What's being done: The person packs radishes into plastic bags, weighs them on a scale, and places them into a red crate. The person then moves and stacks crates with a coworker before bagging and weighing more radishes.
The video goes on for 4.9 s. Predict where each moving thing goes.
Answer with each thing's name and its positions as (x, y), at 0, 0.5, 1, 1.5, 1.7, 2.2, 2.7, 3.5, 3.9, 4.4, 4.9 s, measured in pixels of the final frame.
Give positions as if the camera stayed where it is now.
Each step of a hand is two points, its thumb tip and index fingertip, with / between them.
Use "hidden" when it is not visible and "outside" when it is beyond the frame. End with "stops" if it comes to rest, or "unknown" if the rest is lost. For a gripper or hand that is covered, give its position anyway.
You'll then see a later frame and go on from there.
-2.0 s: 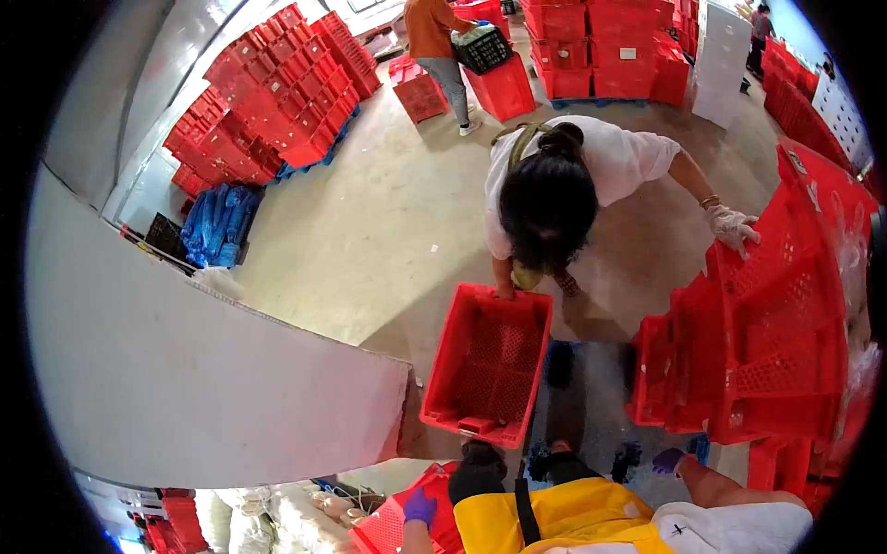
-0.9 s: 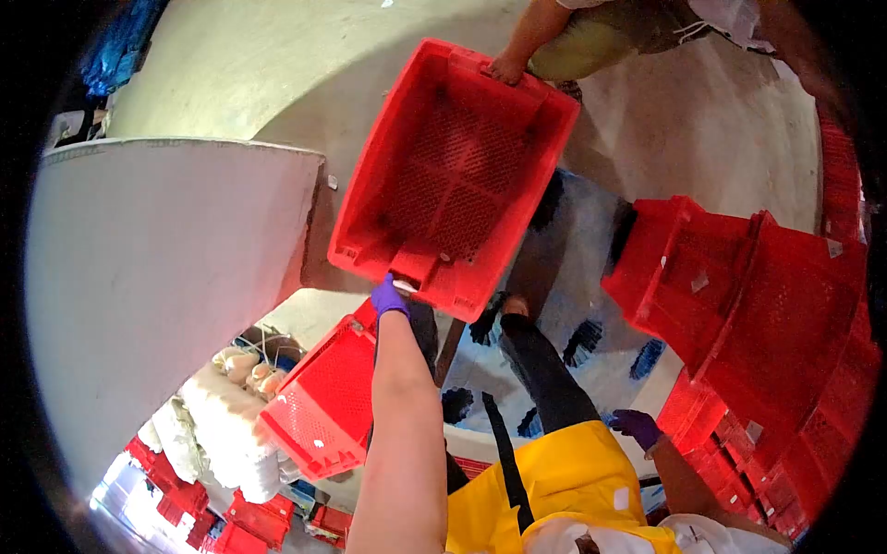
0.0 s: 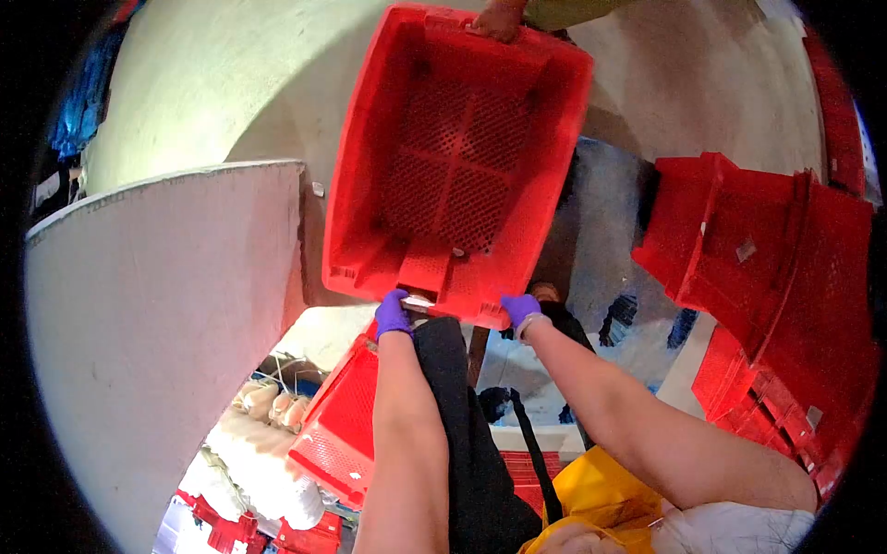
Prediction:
red perforated plastic crate: (455, 169) (453, 190) outside outside outside outside outside outside outside outside outside
left hand: (402, 291)/(405, 297) (372, 389)/(372, 391) outside outside outside outside outside outside outside outside outside
right hand: (495, 305)/(504, 301) (532, 417)/(533, 402) (688, 519)/(674, 482) outside outside outside/(613, 549) (665, 499)/(665, 493) (611, 517)/(607, 508) outside/(574, 553) outside outside

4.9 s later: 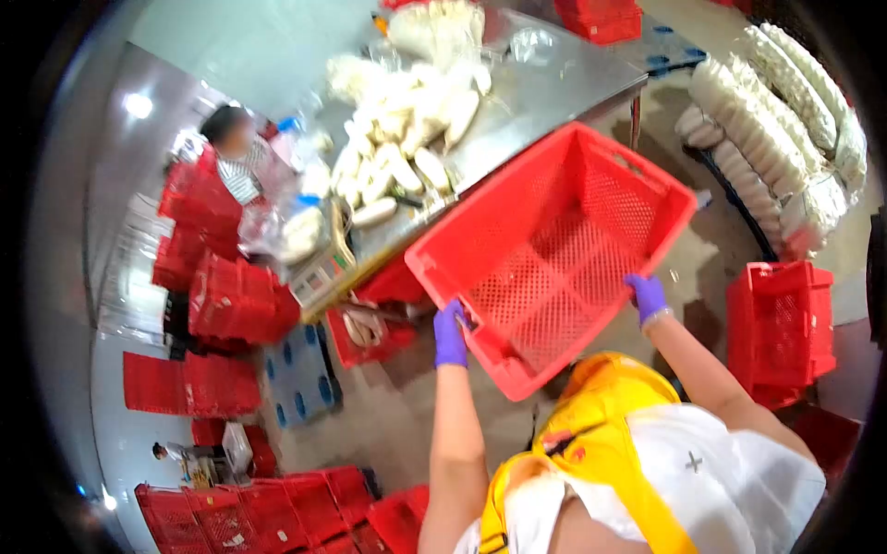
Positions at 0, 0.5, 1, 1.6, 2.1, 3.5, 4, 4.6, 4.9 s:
red perforated plastic crate: (552, 260) (546, 246) (569, 234) stops
clear plastic bag of radishes: (298, 233) (298, 233) (298, 233) (298, 233) (298, 233) (298, 233) (297, 236) (283, 226) (275, 223)
thick white radish: hidden hidden hidden hidden hidden (359, 124) (359, 124) (359, 124) (336, 126)
left hand: (457, 303)/(459, 310) (434, 277)/(438, 275) (315, 353)/(323, 352) (244, 298)/(250, 295) (254, 311)/(260, 307) (221, 277)/(230, 272) (253, 233)/(250, 229) (225, 232)/(228, 229) (220, 220)/(232, 218)
right hand: (630, 279)/(631, 278) (590, 281)/(591, 282) (368, 230)/(376, 202) (311, 233)/(313, 221) (320, 225)/(326, 219) (250, 225)/(248, 220) (283, 230)/(292, 217) (349, 133)/(357, 114) (333, 123)/(338, 128)

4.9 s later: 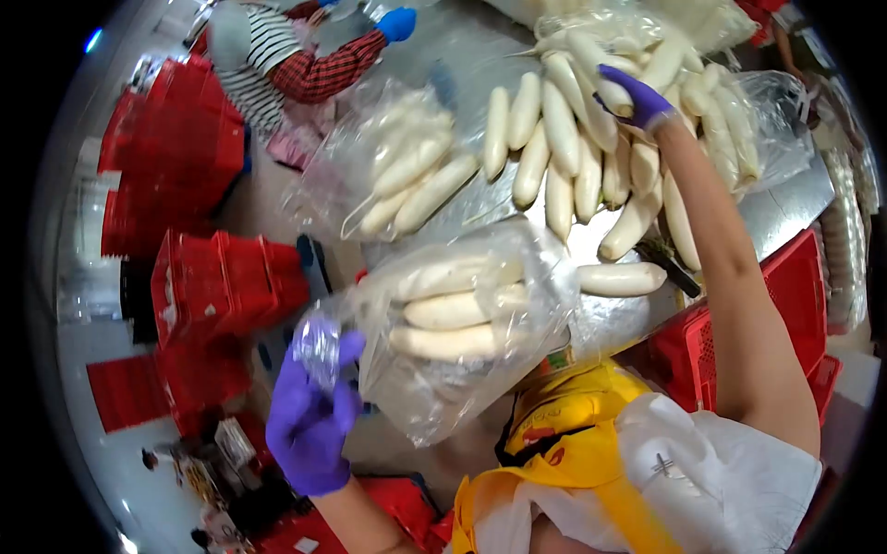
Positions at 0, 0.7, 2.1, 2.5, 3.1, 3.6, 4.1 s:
clear plastic bag of radishes: (457, 316) (425, 361) (482, 368) (455, 360) (441, 366) stops
thick white radish: (599, 72) (435, 349) (486, 442) (457, 394) (448, 353) stops
left hand: (289, 389)/(309, 330) (265, 419)/(270, 381) (424, 354)/(321, 353) (341, 443)/(342, 434) (327, 447)/(306, 429) (397, 403)/(302, 379) (372, 374)/(336, 353)
right hand: (607, 65)/(593, 75) (479, 356)/(468, 320) (550, 419)/(549, 398) (569, 421)/(564, 387) (552, 438)/(597, 388) (514, 411)/(551, 377) (558, 433)/(550, 413)

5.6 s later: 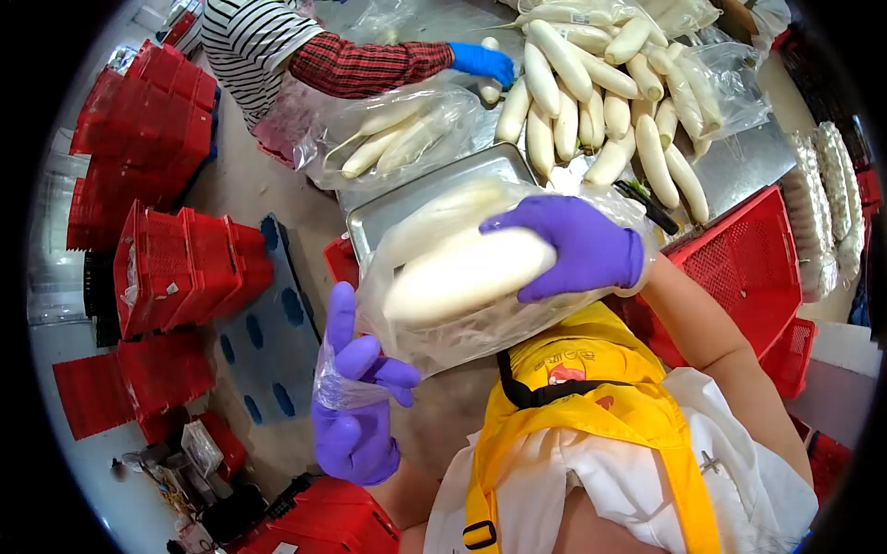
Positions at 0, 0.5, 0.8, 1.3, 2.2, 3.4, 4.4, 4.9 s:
clear plastic bag of radishes: (464, 277) (451, 264) (487, 253) (507, 239) (510, 254) (485, 247) (523, 202) (498, 201)
thick white radish: (468, 276) (435, 252) (619, 99) (594, 134) (596, 152) stops
white radish: hidden hidden (466, 284) (466, 284) (431, 281) (491, 179) (623, 111) (601, 111)
left hand: (352, 421)/(366, 321) (326, 398)/(291, 297) (369, 420)/(345, 336) (401, 331)/(368, 261) (395, 364)/(342, 311) (385, 345)/(358, 250) (395, 298)/(375, 226) (342, 226)/(360, 197)
right hand: (527, 288)/(494, 225) (501, 275)/(471, 212) (622, 141)/(608, 129) (604, 134)/(621, 98) (428, 315)/(420, 292) (493, 221)/(489, 157) (647, 107)/(648, 109) (620, 29)/(652, 15)

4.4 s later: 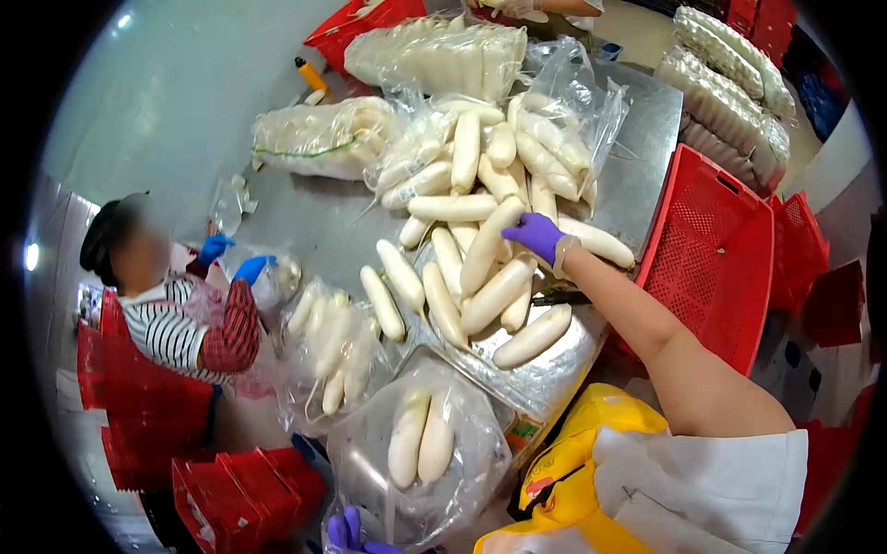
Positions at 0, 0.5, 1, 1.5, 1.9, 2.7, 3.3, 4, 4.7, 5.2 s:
clear plastic bag of radishes: (420, 443) (417, 428) (381, 452) (372, 531) (392, 520) (420, 532) outside (425, 548) outside (408, 527)
white radish: (491, 244) (474, 259) stops
white radish: (466, 152) (464, 148) (422, 155) (383, 473) (401, 467) (401, 467) hidden hidden hidden hidden
left hand: outside/(333, 519) (319, 525)/(323, 494) (313, 533)/(311, 481) outside/(278, 538) outside/(319, 543) (387, 541)/(360, 549) outside/(299, 528) (361, 483)/(343, 461) (332, 534)/(319, 514) (364, 470)/(348, 463)
right hand: (505, 228)/(511, 221) (446, 156)/(464, 112) (436, 145)/(405, 162) (414, 454)/(365, 457) (426, 453)/(378, 454) (470, 437)/(434, 408) (375, 479)/(369, 490) (412, 512)/(408, 512) (345, 514)/(287, 506) (403, 440)/(381, 436)

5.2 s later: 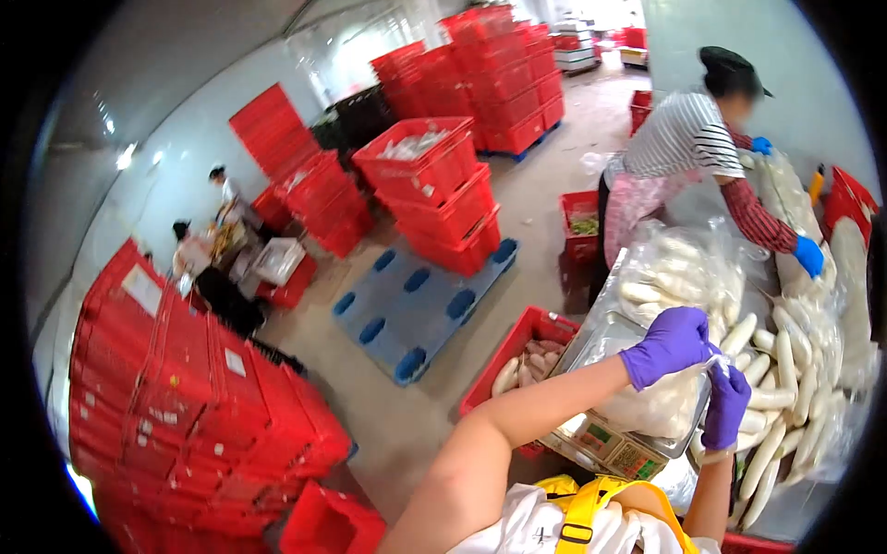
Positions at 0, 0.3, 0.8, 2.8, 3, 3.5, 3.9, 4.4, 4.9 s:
clear plastic bag of radishes: (651, 395) (638, 389) (659, 384) outside outside outside hidden hidden hidden
clear plastic bag of radishes: (672, 277) (672, 277) (672, 277) (672, 277) (672, 277) (672, 277) (672, 277) (690, 272) (699, 294)
left hand: (701, 351)/(702, 335) (640, 322)/(641, 316) (644, 330)/(653, 318) (776, 442)/(783, 426) (771, 428)/(776, 415) (698, 352)/(702, 335) (642, 274)/(627, 249) (675, 211)/(682, 207) (655, 181)/(672, 182)
right hand: (715, 377)/(713, 359) (678, 434)/(680, 432) (668, 433)/(678, 435) unknown

